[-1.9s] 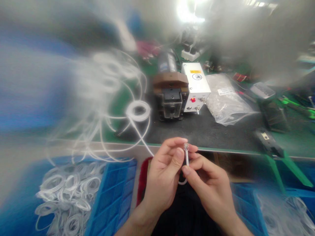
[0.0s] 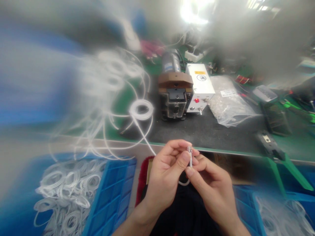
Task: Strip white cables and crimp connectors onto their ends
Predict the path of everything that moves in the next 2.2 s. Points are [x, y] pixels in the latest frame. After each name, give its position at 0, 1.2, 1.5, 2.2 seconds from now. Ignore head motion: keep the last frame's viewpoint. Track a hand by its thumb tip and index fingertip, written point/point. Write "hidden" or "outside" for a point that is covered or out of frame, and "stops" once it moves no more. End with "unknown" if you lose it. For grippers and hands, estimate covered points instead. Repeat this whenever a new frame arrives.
white coiled cable with clear connector: [190, 163] [178, 143] [177, 143] [177, 140]
left hand: [189, 152]/[189, 147] [178, 162]/[180, 161] [178, 159]/[179, 159] [177, 158]/[178, 155]
right hand: [186, 167]/[189, 179] [177, 128]/[175, 137] [176, 126]/[174, 135] [175, 124]/[174, 132]

